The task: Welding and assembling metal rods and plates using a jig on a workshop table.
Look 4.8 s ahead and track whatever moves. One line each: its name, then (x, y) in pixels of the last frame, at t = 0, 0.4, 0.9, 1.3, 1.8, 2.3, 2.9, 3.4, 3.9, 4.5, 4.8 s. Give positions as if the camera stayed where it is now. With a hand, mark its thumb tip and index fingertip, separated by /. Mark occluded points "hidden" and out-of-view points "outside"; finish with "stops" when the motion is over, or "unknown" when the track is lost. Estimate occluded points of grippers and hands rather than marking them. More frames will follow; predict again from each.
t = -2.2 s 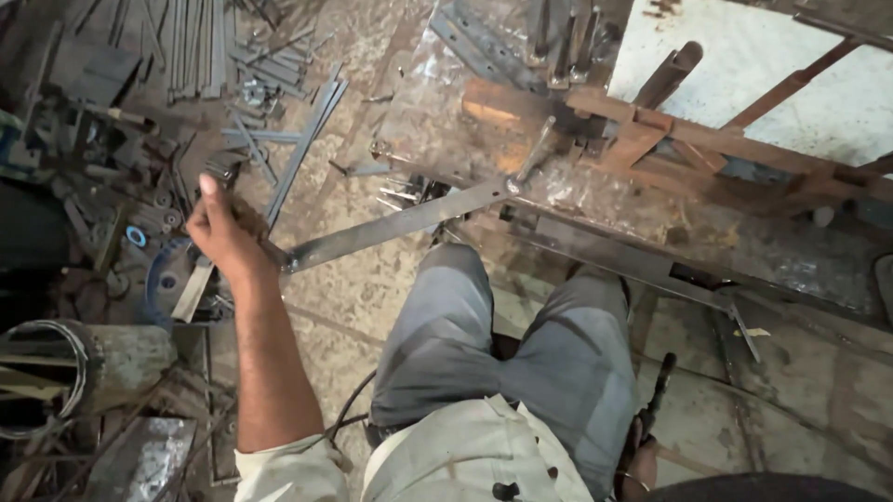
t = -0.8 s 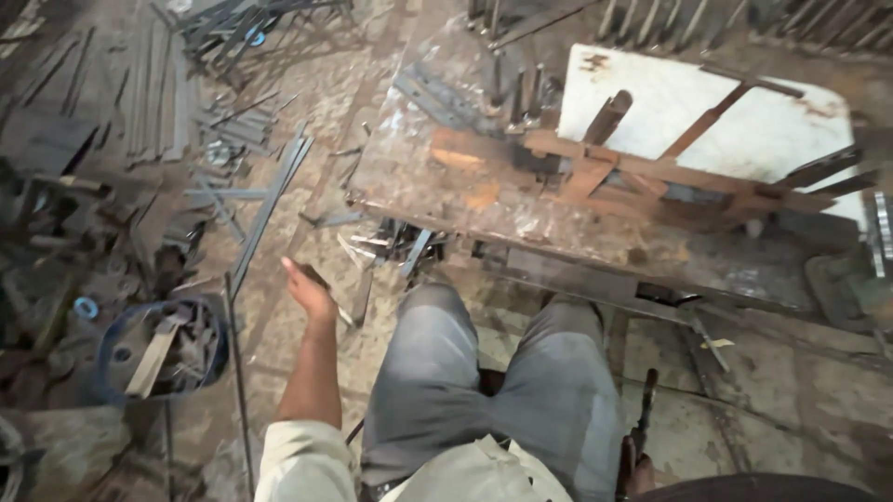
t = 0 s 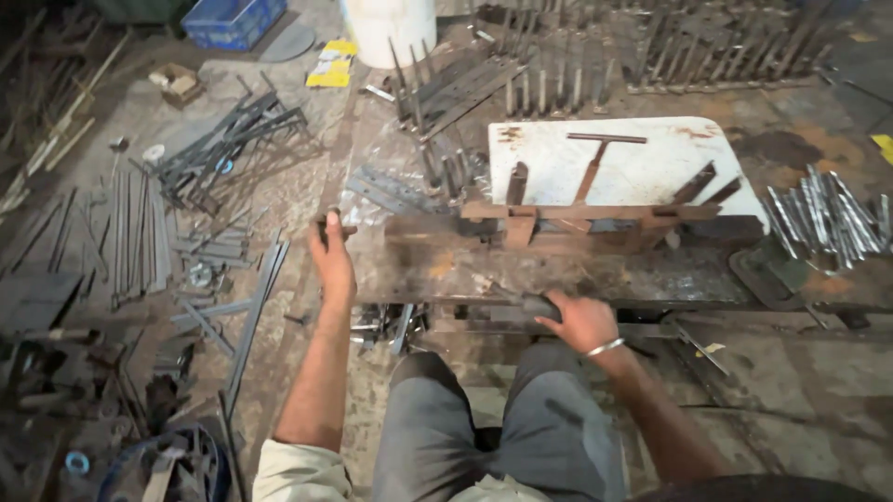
welding torch: (530, 303) (605, 131) (570, 114) (579, 118) (584, 125) (580, 129) (566, 135) (563, 135) (633, 165) (656, 288) (609, 303)
flat steel bar with two end pins: (451, 88) (451, 88) (451, 88) (451, 88) (451, 88) (417, 75) (354, 117) (310, 209) (247, 339) (438, 318) (494, 299)
left hand: (328, 220)/(334, 215) (346, 213)/(348, 207) (391, 161)/(389, 161) (401, 130)/(392, 131) (390, 83)/(370, 82) (375, 86)/(365, 83) (290, 49)/(294, 74) unknown
right hand: (536, 318)/(558, 291) (580, 183)/(618, 165) (549, 152)/(580, 148) (560, 159)/(589, 153) (559, 165)/(589, 154) (556, 168)/(585, 153) (551, 168)/(579, 156) (552, 169)/(578, 161) (609, 205)/(617, 199) (629, 322)/(623, 331) (607, 331)/(598, 335)

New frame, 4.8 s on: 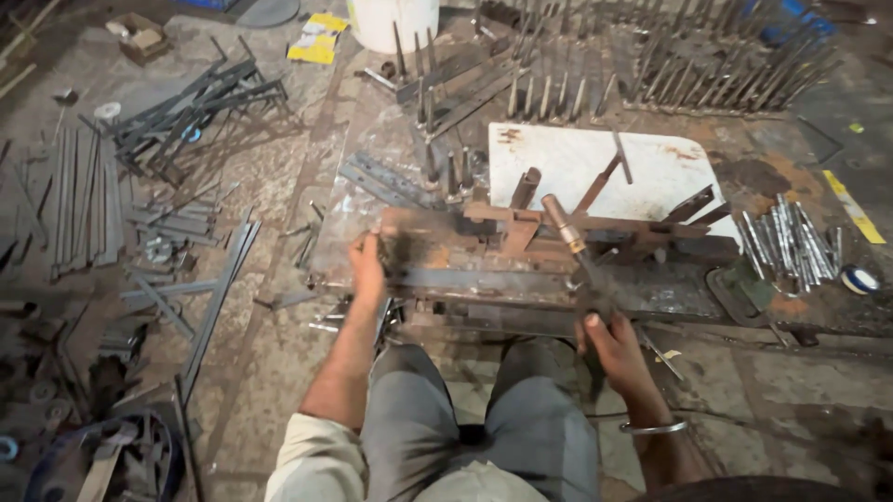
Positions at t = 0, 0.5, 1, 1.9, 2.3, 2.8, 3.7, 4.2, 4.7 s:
welding torch: (592, 286) (439, 233) (383, 231) (517, 317) (486, 314) (461, 303) (439, 289) stops
flat steel bar with two end pins: (477, 282) (443, 272) (474, 271) (486, 274) (477, 267) stops
left hand: (371, 228)/(377, 236) (368, 243)/(381, 244) (361, 256)/(373, 257) (370, 220)/(381, 228) (350, 211)/(346, 214) (374, 237)/(361, 242) (363, 309)/(358, 295) (359, 306)/(355, 292) (357, 304)/(354, 293)
right hand: (589, 313)/(579, 317) (446, 248)/(461, 261) (379, 238)/(413, 249) (526, 335)/(535, 336) (496, 332)/(506, 322) (472, 323)/(490, 311) (450, 298)/(467, 311) (445, 298)/(460, 309) (442, 300)/(456, 301)

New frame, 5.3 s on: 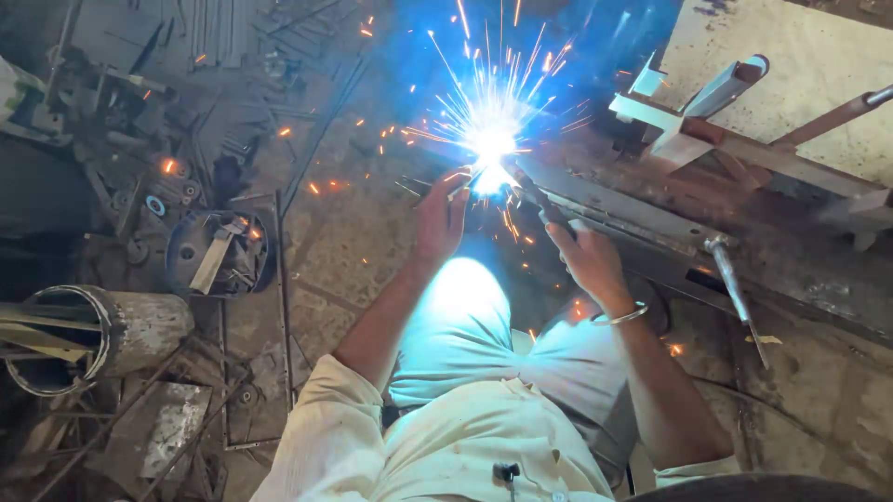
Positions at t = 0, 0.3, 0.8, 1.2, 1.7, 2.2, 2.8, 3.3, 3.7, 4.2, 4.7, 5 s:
welding torch: (546, 208) (546, 208) (543, 208) (542, 210) (542, 212) (541, 213) (540, 216) (541, 218) (541, 218) (540, 219) (540, 220) (559, 234)
left hand: (464, 189)/(463, 175) (463, 189)/(465, 176) (462, 189)/(463, 174) (460, 189)/(462, 175) (463, 188)/(463, 175) (462, 187)/(463, 174) (462, 188)/(462, 175) (464, 183)/(464, 166) (465, 180)/(466, 166) (465, 182)/(465, 167) (469, 181)/(467, 167) (477, 169)/(474, 157)
right hand: (551, 227)/(560, 235) (550, 228)/(560, 241) (550, 228)/(557, 238) (550, 230)/(560, 246) (548, 231)/(562, 246) (548, 235)/(556, 241) (547, 237)/(560, 249) (547, 237)/(559, 249) (546, 237)/(564, 236) (547, 239)/(561, 242) (548, 241)/(559, 247) (557, 253)/(567, 256)

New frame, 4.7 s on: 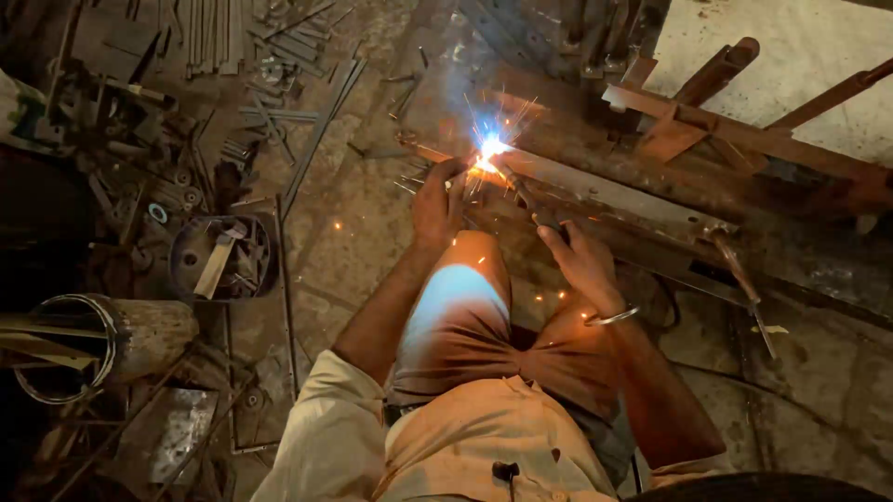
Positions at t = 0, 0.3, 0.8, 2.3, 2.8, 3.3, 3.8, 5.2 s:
welding torch: (537, 211) (557, 224) (577, 272) (740, 380) (747, 383) (730, 367) (709, 359) (581, 282)
flat steel bar with two end pins: (608, 192) (607, 196) (605, 189) (851, 279) (772, 422) (633, 246) (617, 208) (601, 214)
left hand: (461, 175)/(460, 161) (469, 163)/(466, 151) (487, 129)/(479, 116) outside/(889, 158) outside (778, 107)/(695, 105) (552, 75)/(527, 105) (535, 124)/(514, 111)
right hand: (545, 231)/(558, 237) (555, 243)/(566, 246) (581, 296)/(597, 278) (711, 392)/(704, 388) (716, 392)/(706, 389) (703, 379)/(699, 376) (683, 376)/(687, 372) (571, 306)/(597, 292)

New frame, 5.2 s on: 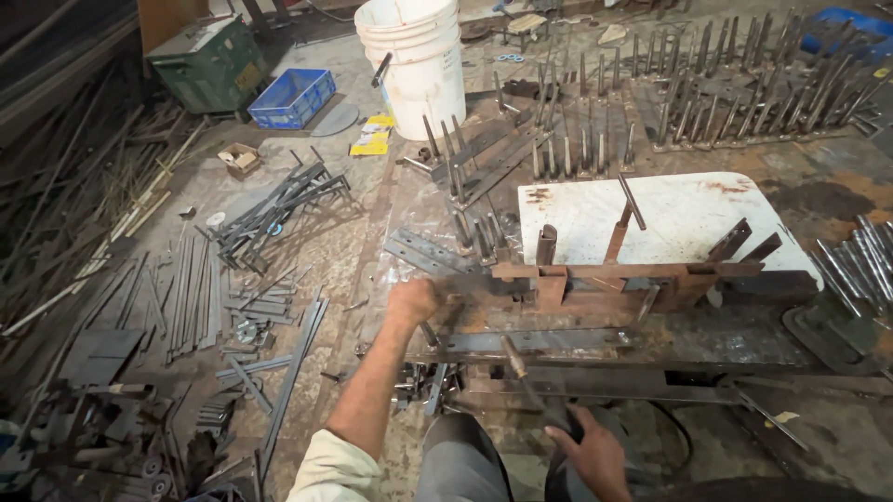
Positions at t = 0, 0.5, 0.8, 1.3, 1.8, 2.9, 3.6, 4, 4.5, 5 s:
welding torch: (547, 406) (555, 412) (554, 412) (551, 413) (552, 415) (556, 420) (558, 419) (551, 404) (553, 405) (548, 379)
left hand: (447, 295)/(431, 294) (448, 313)/(441, 300) (453, 313)/(440, 302) (453, 312)/(446, 303) (455, 314)/(442, 307) (456, 308)/(445, 294) (451, 315)/(428, 316) (441, 313)/(426, 323) (415, 290)/(419, 306) (420, 287)/(417, 298)
right hand: (547, 431)/(569, 411) (561, 432)/(584, 415) (560, 432)/(583, 416) (559, 435)/(580, 416) (559, 436)/(581, 416) (562, 443)/(585, 424) (567, 444)/(587, 419) (557, 427)/(577, 404) (558, 430)/(576, 405) (554, 401)/(569, 386)

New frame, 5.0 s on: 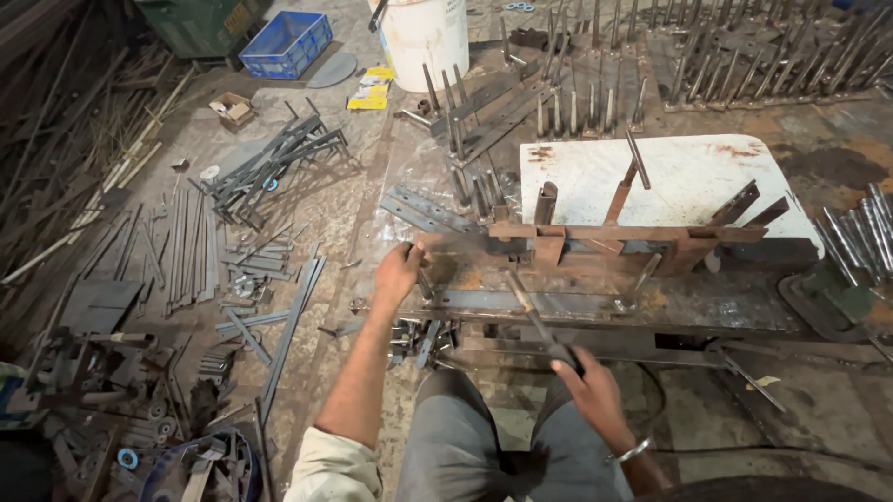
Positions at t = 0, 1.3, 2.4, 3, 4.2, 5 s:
welding torch: (550, 340) (514, 334) (493, 315) (483, 315) stops
flat steel bar with two end pins: (525, 301) (522, 282) (519, 288) (510, 287) stops
left hand: (423, 243)/(419, 254) (414, 317)/(410, 308) (429, 249)/(421, 252) stops
right hand: (555, 362)/(570, 348) (529, 353)/(540, 336) (502, 328)/(527, 332) (490, 325)/(518, 332) stops

